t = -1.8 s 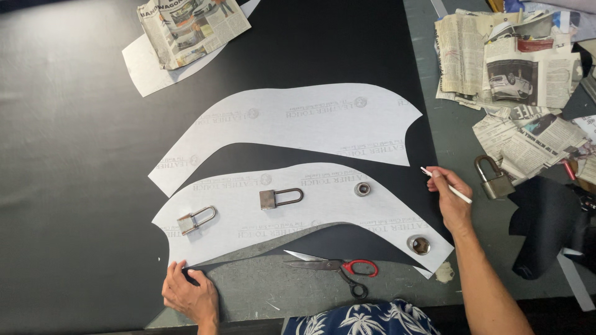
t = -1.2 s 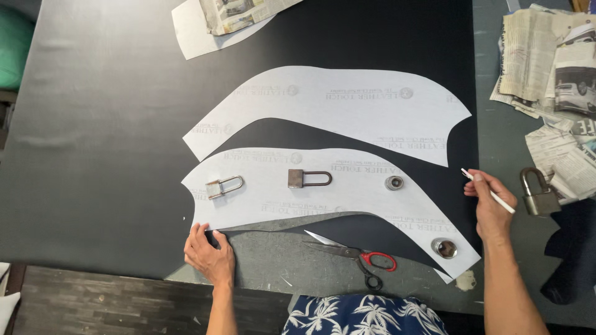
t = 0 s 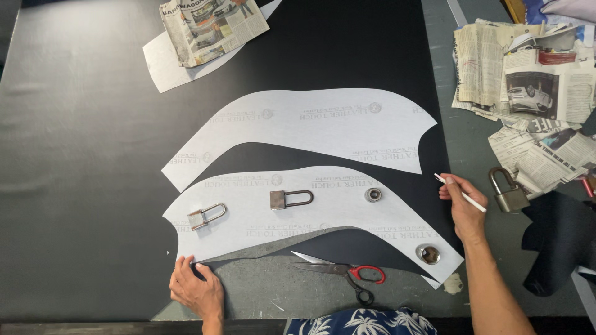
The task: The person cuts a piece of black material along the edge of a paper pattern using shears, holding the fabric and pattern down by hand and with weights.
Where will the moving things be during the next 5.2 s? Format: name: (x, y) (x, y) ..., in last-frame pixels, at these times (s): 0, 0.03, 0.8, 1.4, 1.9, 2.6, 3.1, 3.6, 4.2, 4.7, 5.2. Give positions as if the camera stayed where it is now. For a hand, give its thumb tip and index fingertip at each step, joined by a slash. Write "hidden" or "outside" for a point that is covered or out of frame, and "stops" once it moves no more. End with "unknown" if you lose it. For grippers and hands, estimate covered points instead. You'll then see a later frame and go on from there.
white marking pencil: (460, 193) (460, 193) (465, 190) (463, 191) (464, 187) (464, 167) (468, 173) (467, 170) (467, 171) (470, 178) (470, 178)
left hand: (201, 266)/(192, 258) (201, 266)/(191, 258) (200, 272)/(192, 258) (200, 268)/(191, 260) (214, 259)/(193, 260) (202, 269)/(192, 260) (198, 272)/(190, 266) (201, 269)/(190, 265) (195, 275)/(187, 266) (191, 277)/(184, 267) (192, 276)/(183, 269)
right hand: (448, 180)/(443, 176) (449, 180)/(443, 176) (450, 177)/(445, 173) (449, 179)/(443, 175) (447, 179)/(444, 172) (451, 172)/(450, 179) (452, 178)/(463, 190) (449, 176)/(461, 189) (450, 177)/(461, 189) (451, 178)/(460, 189) (403, 220)/(406, 217)

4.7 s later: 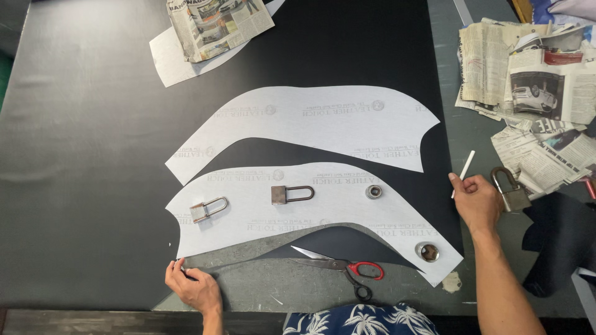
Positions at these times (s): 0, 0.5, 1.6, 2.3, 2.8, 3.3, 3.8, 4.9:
shears with red and black handles: (341, 264) (341, 264) (340, 265) (348, 270) (321, 290) (274, 316) (239, 328) (235, 330)
left hand: (188, 271)/(181, 260) (189, 269)/(180, 263) (188, 274)/(177, 267) (192, 276)/(183, 269) (197, 298)/(191, 285) (189, 295)/(193, 271) (189, 282)/(201, 261) (189, 281)/(198, 260)
right hand: (452, 178)/(461, 190) (395, 222)/(399, 218) (350, 286)/(344, 267) (370, 298)/(354, 264) (321, 330)/(304, 301) outside outside outside

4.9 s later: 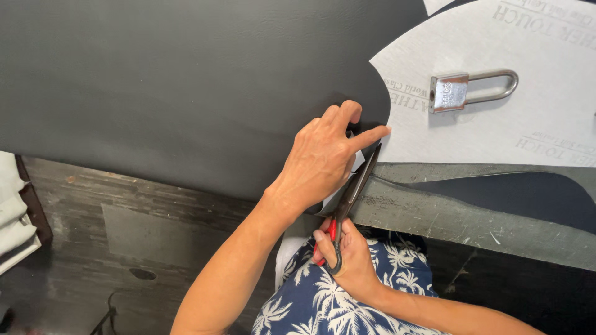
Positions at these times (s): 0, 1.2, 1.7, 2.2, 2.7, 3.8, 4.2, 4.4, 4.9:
shears with red and black handles: (346, 202) (369, 191) (390, 173) (400, 161) (402, 154) (563, 259) (586, 306) (568, 317) (595, 315)
left hand: (347, 147)/(386, 127) (341, 157)/(369, 99) (344, 159)/(365, 93) (343, 156)/(354, 87) (343, 161)/(350, 94) (408, 182)/(430, 143) outside outside outside
right hand: (316, 234)/(319, 234) (348, 226)/(350, 225) (377, 216)/(382, 212) (392, 205)/(401, 205) (398, 198)/(405, 194) (522, 287)/(522, 274) (545, 318)/(547, 310) outside/(534, 333) outside/(575, 330)

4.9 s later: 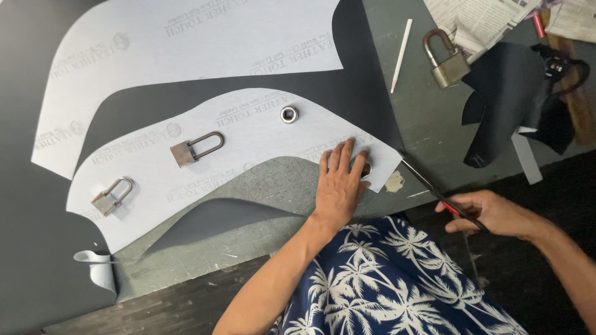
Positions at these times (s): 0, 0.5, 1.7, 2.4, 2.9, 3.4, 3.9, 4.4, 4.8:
shears with red and black handles: (436, 193) (437, 182) (423, 168) (408, 151) (399, 144) (389, 136) (393, 134) (392, 133) (381, 127)
left hand: (366, 184)/(364, 150) (361, 186)/(368, 149) (366, 183)/(361, 144) (368, 179)/(360, 141) (368, 178)/(360, 141) (369, 180)/(362, 140) (309, 124)/(273, 100) (315, 116)/(283, 103) (327, 123)/(294, 107)
right hand: (445, 227)/(441, 213) (449, 220)/(448, 203) (432, 206)/(435, 188) (419, 188)/(420, 169) (408, 180)/(407, 159) (399, 171)/(399, 158) (401, 168)/(401, 153) (399, 167)/(400, 151) (391, 164)/(390, 147)

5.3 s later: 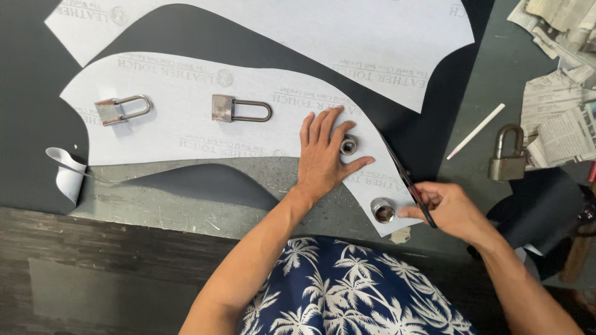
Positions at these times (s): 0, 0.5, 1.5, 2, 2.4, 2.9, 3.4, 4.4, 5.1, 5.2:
shears with red and black handles: (406, 178) (403, 165) (401, 132) (401, 115) (397, 99) (392, 79) (375, 60) (339, 39) (310, 59) (309, 58)
left hand: (373, 164)/(352, 127) (374, 162)/(353, 119) (377, 156)/(357, 111) (379, 149)/(358, 104) (379, 145)/(359, 102) (381, 141)/(361, 100) (380, 149)/(355, 89) (275, 74)/(245, 50) (291, 93)/(260, 68) (292, 94)/(260, 70)
right hand: (402, 216)/(406, 201) (400, 203)/(404, 189) (401, 172)/(408, 159) (402, 150)/(409, 137) (400, 136)/(411, 121) (399, 119)/(414, 100) (393, 100)/(405, 77) (360, 75)/(372, 49) (337, 98)/(350, 82) (334, 96)/(339, 78)

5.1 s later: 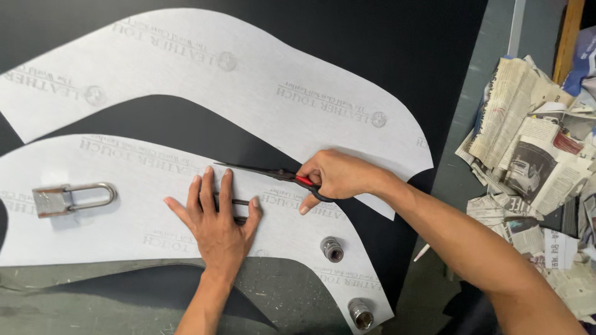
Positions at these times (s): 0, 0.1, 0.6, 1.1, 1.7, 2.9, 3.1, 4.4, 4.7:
shears with red and black handles: (280, 175) (280, 175) (301, 177) (296, 175) (286, 178) (254, 175) (257, 170) (203, 140) (191, 131)
left hand: (256, 200)/(229, 175) (257, 201)/(228, 177) (245, 208)/(224, 179) (242, 210)/(220, 178) (241, 211)/(217, 178) (234, 225)/(210, 197) (164, 212)/(135, 195) (126, 196)/(64, 175) (120, 196)/(55, 176)
right hand: (306, 215)/(314, 199) (304, 215)/(305, 195) (319, 211)/(315, 189) (318, 213)/(320, 189) (304, 221)/(308, 198) (276, 212)/(286, 190) (279, 207)/(289, 185) (227, 177)/(238, 152) (220, 168)/(228, 142)

